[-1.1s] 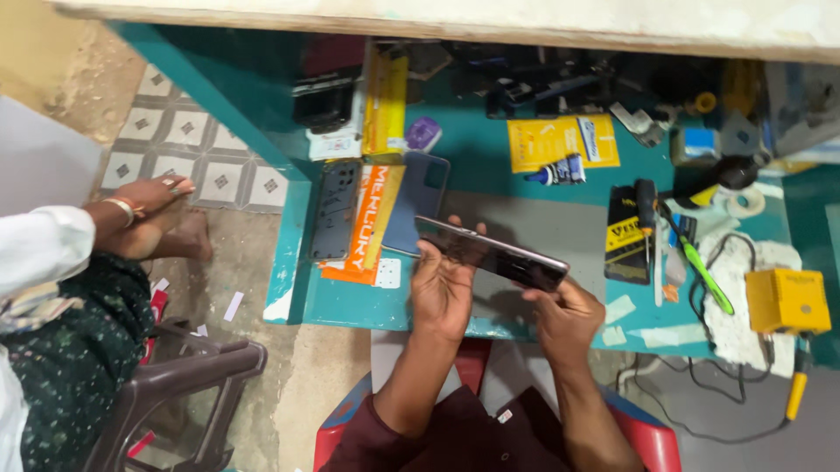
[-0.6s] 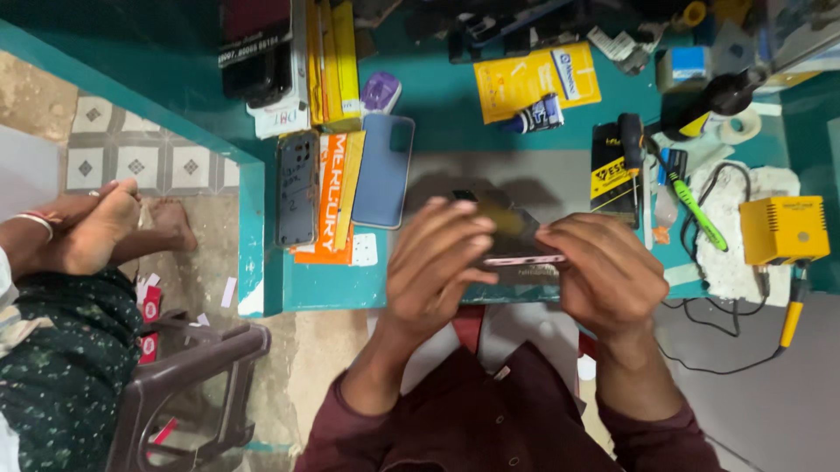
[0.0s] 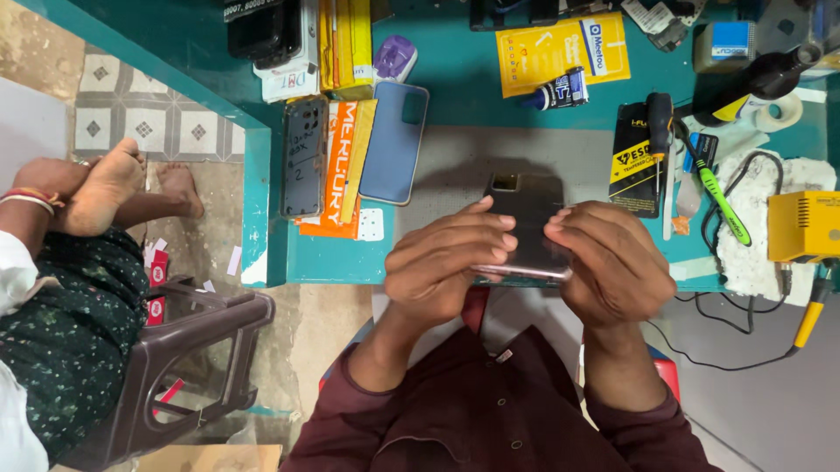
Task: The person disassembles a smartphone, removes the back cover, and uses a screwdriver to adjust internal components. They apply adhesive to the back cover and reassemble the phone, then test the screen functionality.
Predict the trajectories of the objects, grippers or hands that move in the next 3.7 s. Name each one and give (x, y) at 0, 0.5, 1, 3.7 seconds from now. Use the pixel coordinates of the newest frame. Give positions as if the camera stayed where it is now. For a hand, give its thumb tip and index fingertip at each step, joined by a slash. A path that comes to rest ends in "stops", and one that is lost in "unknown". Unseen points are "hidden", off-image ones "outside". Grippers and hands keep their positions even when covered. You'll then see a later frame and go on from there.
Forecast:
black smartphone: (524, 228) (528, 236) (518, 227) (475, 185)
left hand: (504, 256)/(502, 252) (546, 315)/(531, 293) (504, 279)/(510, 275) unknown
right hand: (558, 227)/(558, 224) (549, 246)/(558, 243) (531, 247)/(538, 239) (639, 257)/(634, 263)

